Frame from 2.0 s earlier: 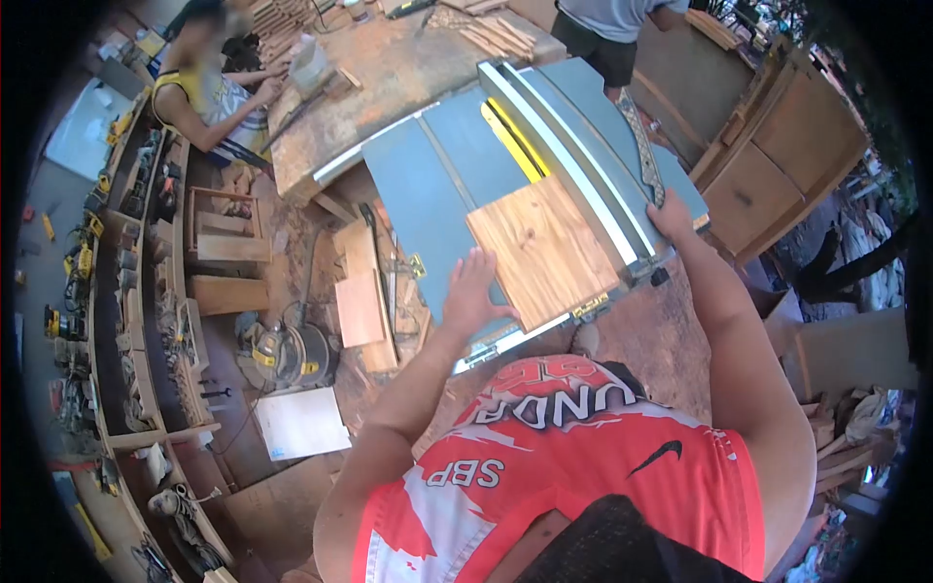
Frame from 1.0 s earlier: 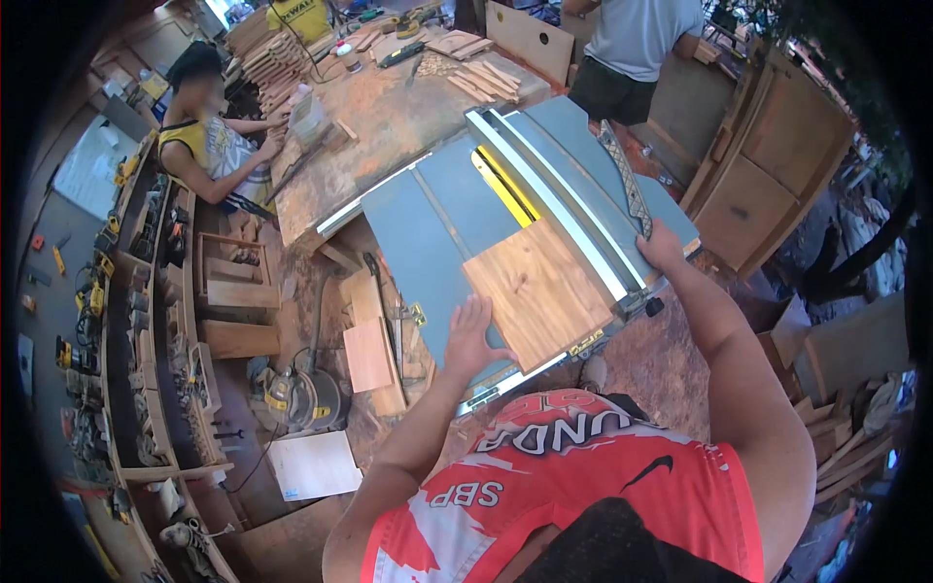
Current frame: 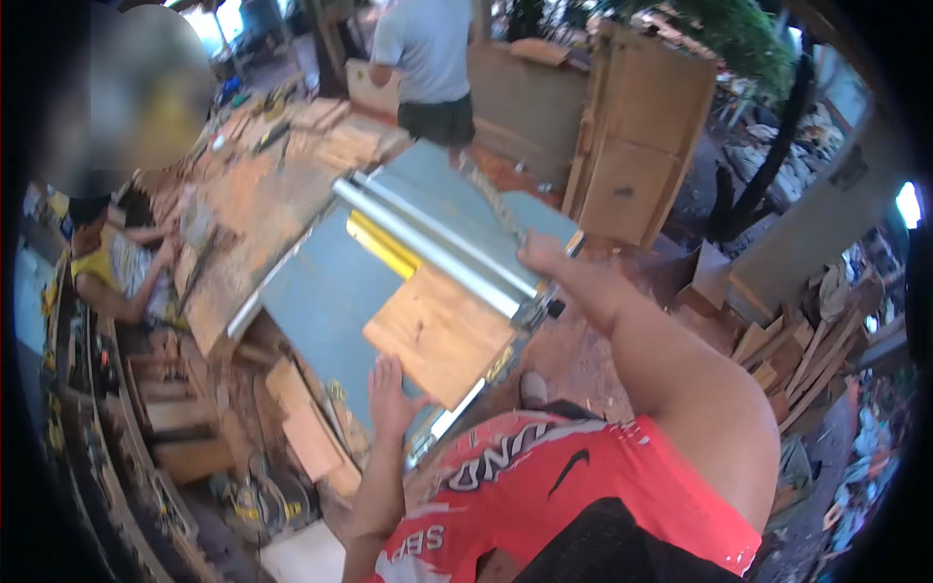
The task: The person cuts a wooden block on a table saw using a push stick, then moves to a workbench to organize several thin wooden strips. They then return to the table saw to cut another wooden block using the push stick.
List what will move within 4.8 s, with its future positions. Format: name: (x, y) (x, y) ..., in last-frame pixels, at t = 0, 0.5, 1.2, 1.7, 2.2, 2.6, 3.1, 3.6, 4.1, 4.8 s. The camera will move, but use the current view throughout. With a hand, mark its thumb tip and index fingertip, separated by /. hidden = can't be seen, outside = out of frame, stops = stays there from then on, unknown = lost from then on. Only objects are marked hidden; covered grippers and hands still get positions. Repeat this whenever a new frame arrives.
wooden board: (439, 335) (435, 337) (436, 330) (434, 328) (432, 330) (426, 334) (440, 338) (440, 339) (438, 337) (420, 326)
black push stick: (494, 203) (490, 203) (500, 215) (498, 215) (492, 209) (600, 313) (495, 375) (491, 378) (529, 404) (535, 355)
left hand: (435, 398)/(391, 353) (435, 399)/(384, 351) (444, 379)/(397, 336) (440, 376)/(394, 333) (443, 380)/(397, 340) (411, 376)/(362, 331) (418, 384)/(374, 339) (450, 412)/(396, 363) (452, 410)/(395, 361) (435, 395)/(378, 347)
right hand: (521, 249)/(530, 234) (516, 246)/(529, 231) (519, 249)/(529, 235) (515, 249)/(522, 231) (519, 247)/(527, 228) (564, 353)/(564, 354) (474, 396)/(472, 394) (461, 396)/(474, 392) (518, 408)/(519, 403) (615, 404)/(592, 374)

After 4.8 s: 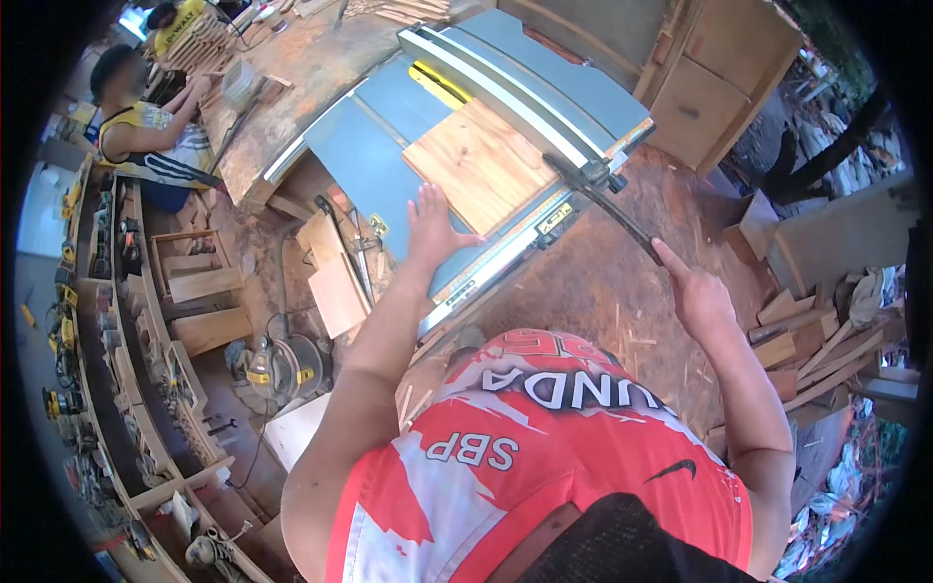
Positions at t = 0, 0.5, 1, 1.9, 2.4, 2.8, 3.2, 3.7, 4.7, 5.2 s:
wooden board: (480, 165) (465, 154) (450, 144) (437, 132) (431, 125) (424, 119) (415, 114) (408, 109) (392, 96) (414, 159)
black push stick: (605, 204) (583, 185) (559, 162) (536, 140) (526, 133) (519, 126) (508, 118) (499, 109) (416, 53) (443, 25)
thin wooden strip: hidden hidden hidden hidden hidden hidden (448, 84) (441, 78) (382, 42) (360, 33)
right hand: (677, 277)/(660, 237) (657, 250)/(640, 209) (636, 224)/(617, 184) (621, 189)/(593, 156) (605, 177)/(577, 146) (592, 161)/(569, 135) (573, 150)/(553, 122) (562, 138)/(540, 109) (452, 55)/(433, 46) (522, 78)/(502, 43)

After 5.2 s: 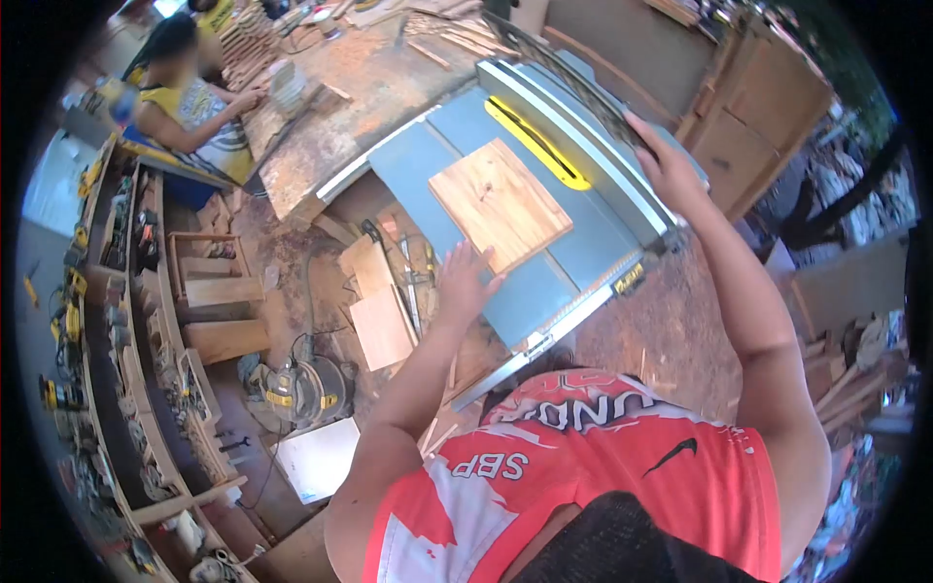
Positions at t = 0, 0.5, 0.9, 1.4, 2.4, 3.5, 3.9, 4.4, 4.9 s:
wooden board: (500, 204) (586, 245) (587, 238) (571, 221) (545, 198) (524, 176) (516, 168) (506, 157) (497, 147)
black push stick: (569, 77) (696, 282) (713, 311) (689, 281) (656, 242) (640, 216) (629, 201) (618, 188) (610, 177)
left hand: (501, 274)/(484, 239) (576, 285)/(537, 235) (583, 288)/(545, 247) (579, 288)/(536, 233) (558, 255)/(520, 216) (534, 228)/(503, 197) (525, 218)/(501, 194) (511, 205)/(492, 184) (503, 196)/(488, 171)
right hand: (637, 150)/(625, 112) (723, 356)/(731, 322) (751, 370)/(745, 338) (738, 340)/(728, 305) (715, 295)/(706, 262) (706, 265)/(683, 232) (692, 248)/(670, 216) (673, 227)/(658, 199) (673, 216)/(647, 184)

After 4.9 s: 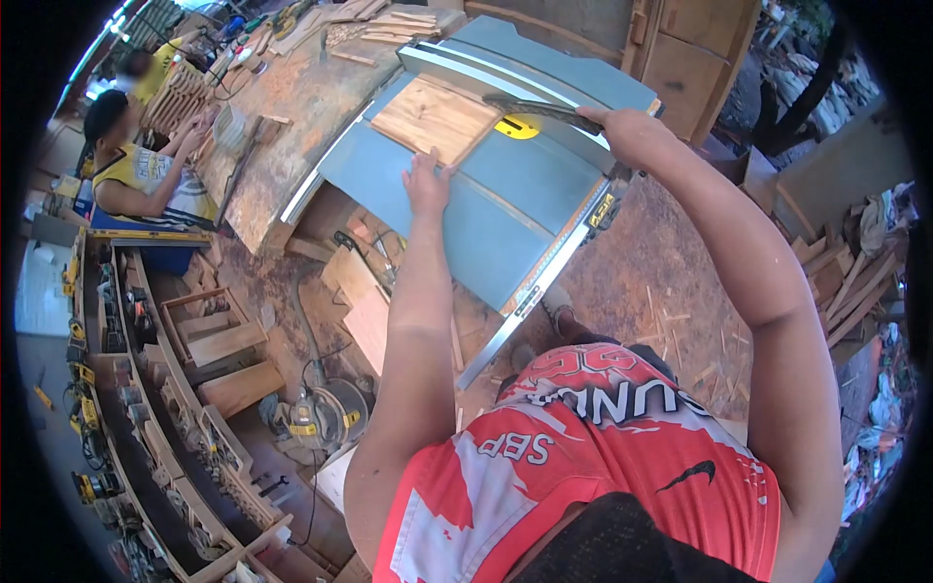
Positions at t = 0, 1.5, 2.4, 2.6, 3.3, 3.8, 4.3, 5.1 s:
wooden board: (434, 121) (457, 179) (541, 175) (537, 175) (518, 163) (499, 152) (484, 140) (449, 121)
black push stick: (545, 111) (497, 31) (666, 204) (665, 204) (647, 185) (621, 165) (611, 152) (561, 118)
thin wooden strip: (458, 90) (356, 57) stops
left hand: (453, 165)/(433, 146) (479, 240)/(455, 212) (553, 220)/(499, 178) (556, 223)/(504, 186) (552, 217)/(491, 179) (525, 198)/(485, 172) (507, 187)/(472, 171) (470, 162)/(436, 146)
right hand: (621, 130)/(585, 107) (576, 80)/(554, 47) (735, 263)/(718, 229) (734, 258)/(716, 224) (721, 231)/(701, 197) (702, 203)/(676, 178) (686, 188)/(655, 160) (634, 146)/(607, 119)

